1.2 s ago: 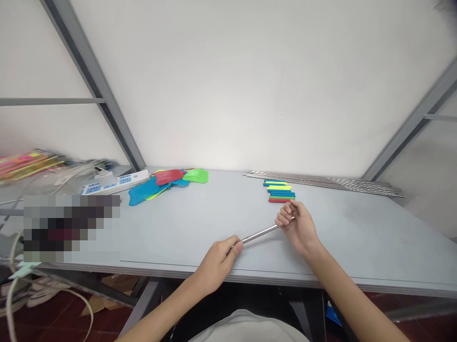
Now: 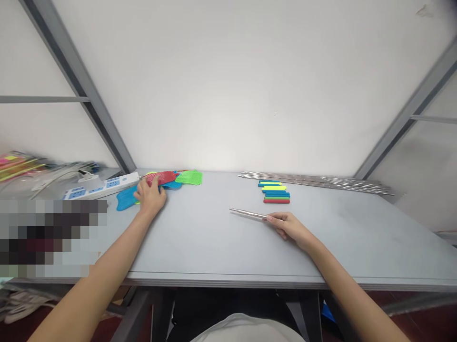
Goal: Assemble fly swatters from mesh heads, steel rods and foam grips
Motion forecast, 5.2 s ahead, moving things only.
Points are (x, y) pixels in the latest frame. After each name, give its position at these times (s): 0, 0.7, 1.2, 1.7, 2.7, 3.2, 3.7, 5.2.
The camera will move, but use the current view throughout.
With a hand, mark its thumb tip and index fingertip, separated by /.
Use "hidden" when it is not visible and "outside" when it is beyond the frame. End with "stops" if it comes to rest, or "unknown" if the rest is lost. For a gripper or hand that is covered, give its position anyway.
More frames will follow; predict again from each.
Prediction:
red mesh swatter head: (161, 178) (163, 176) (173, 180) (193, 193) (209, 201) (204, 195) (211, 199) (208, 194)
left hand: (164, 187)/(158, 177) (157, 185)/(158, 181) (163, 187)/(166, 181) (182, 191)/(185, 187) (194, 186)/(203, 192) (194, 186)/(199, 186) (214, 189)/(206, 187) (203, 189)/(199, 182)

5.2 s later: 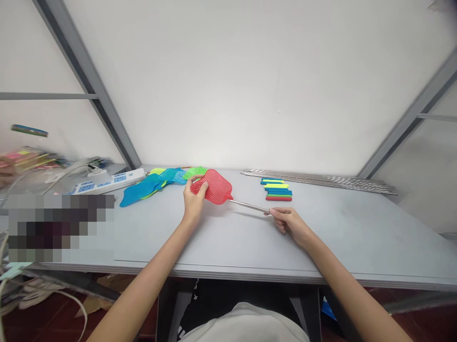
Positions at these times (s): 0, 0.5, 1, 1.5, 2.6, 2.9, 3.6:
short steel telescopic rod: (256, 207) (256, 206) (256, 204) (256, 208) (259, 205) (261, 210) (260, 223)
red mesh swatter head: (214, 187) (212, 186) (212, 185) (214, 187) (213, 186) (213, 192) (214, 202)
left hand: (207, 184)/(204, 177) (204, 184)/(200, 177) (203, 183)/(200, 177) (208, 183)/(208, 177) (221, 191)/(225, 196) (224, 194)/(227, 201) (225, 197)/(228, 196)
right hand: (273, 211)/(267, 216) (275, 210)/(267, 213) (275, 210)/(267, 212) (275, 211)/(268, 216) (278, 209)/(270, 212) (279, 209)/(273, 214) (275, 211)/(278, 223)

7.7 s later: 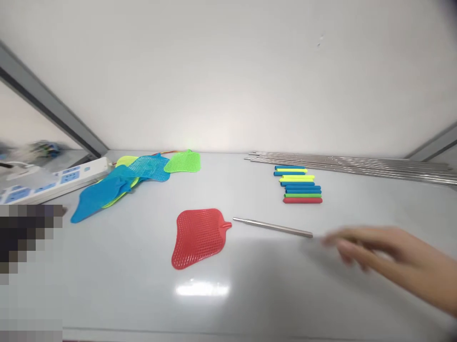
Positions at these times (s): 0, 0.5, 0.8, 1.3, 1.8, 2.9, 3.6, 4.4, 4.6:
short steel telescopic rod: (273, 227) (273, 227) (265, 219) (269, 187) (264, 201) (261, 204) (263, 215) (261, 227) (262, 220)
red mesh swatter head: (200, 237) (200, 237) (207, 225) (190, 189) (196, 184) (202, 190) (200, 196) (197, 206) (196, 201)

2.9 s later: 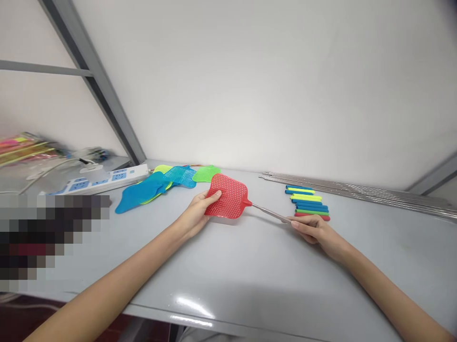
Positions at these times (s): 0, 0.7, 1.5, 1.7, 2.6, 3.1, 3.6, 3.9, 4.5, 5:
short steel telescopic rod: (276, 215) (277, 224) (276, 233) (277, 227) (284, 224) (285, 227) (288, 226) (288, 224) (286, 242) (292, 244)
red mesh swatter head: (227, 197) (227, 200) (224, 208) (224, 204) (228, 209) (230, 211) (232, 210) (233, 208) (234, 217) (238, 221)
left hand: (221, 193)/(228, 190) (227, 202)/(233, 203) (224, 214)/(232, 208) (224, 213)/(232, 205) (235, 216)/(241, 206) (235, 220)/(239, 211) (238, 217)/(242, 209) (238, 210)/(244, 206) (240, 225)/(244, 219) (244, 229)/(249, 221)
right hand: (295, 224)/(283, 221) (299, 232)/(284, 230) (299, 235)/(284, 233) (299, 230)/(286, 230) (303, 230)/(311, 244) (303, 232)/(297, 236) (304, 228)/(302, 234) (305, 226)/(308, 237) (299, 245)/(293, 260) (302, 246)/(298, 261)

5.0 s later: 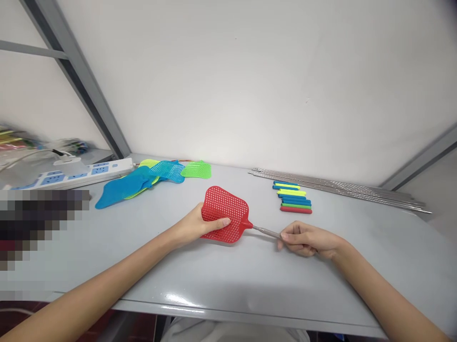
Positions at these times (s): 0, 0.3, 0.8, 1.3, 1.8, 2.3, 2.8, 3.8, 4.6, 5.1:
short steel telescopic rod: (276, 236) (271, 232) (260, 225) (243, 235) (246, 237) (249, 241) (250, 241) (246, 245) (239, 226) (230, 242)
red mesh swatter head: (225, 215) (220, 204) (225, 168) (232, 163) (237, 169) (242, 171) (243, 172) (227, 176) (221, 154) (269, 178)
left hand: (230, 221)/(235, 214) (220, 208)/(228, 204) (235, 170)/(243, 162) (239, 171)/(249, 172) (243, 180)/(253, 183) (245, 182)/(256, 190) (247, 184)/(252, 199) (236, 194)/(250, 203) (235, 187)/(243, 197) (258, 205)/(262, 220)
right hand: (285, 236)/(281, 251) (280, 233)/(277, 248) (267, 227)/(261, 242) (249, 222)/(243, 241) (254, 219)/(247, 242) (255, 221)/(251, 245) (254, 221)/(252, 245) (247, 223)/(242, 245) (255, 215)/(235, 223) (284, 192)/(267, 198)

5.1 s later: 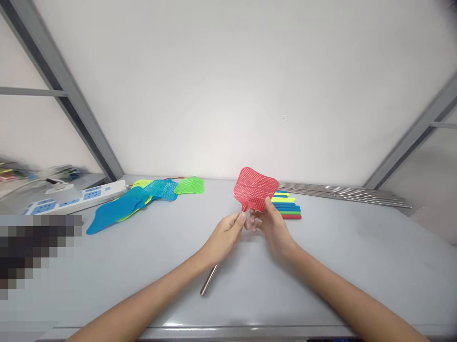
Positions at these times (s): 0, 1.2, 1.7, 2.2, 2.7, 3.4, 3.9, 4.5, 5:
short steel telescopic rod: (221, 255) (228, 236) (225, 238) (221, 238) (220, 238) (220, 238) (219, 236) (218, 243) (216, 248)
red mesh swatter head: (255, 189) (278, 215) (276, 218) (274, 219) (275, 218) (273, 220) (271, 221) (272, 223) (270, 228)
left hand: (246, 216)/(251, 230) (247, 231)/(244, 240) (246, 232)/(241, 241) (246, 232)/(240, 240) (245, 231)/(240, 239) (243, 232)/(239, 239) (242, 230)/(236, 241) (245, 233)/(236, 249) (244, 242)/(237, 247)
right hand: (269, 201)/(254, 208) (276, 208)/(270, 207) (272, 211)/(266, 209) (270, 211)/(265, 211) (271, 210)/(264, 210) (269, 211)/(263, 212) (268, 212)/(264, 211) (268, 217)/(265, 215) (265, 221)/(262, 220)

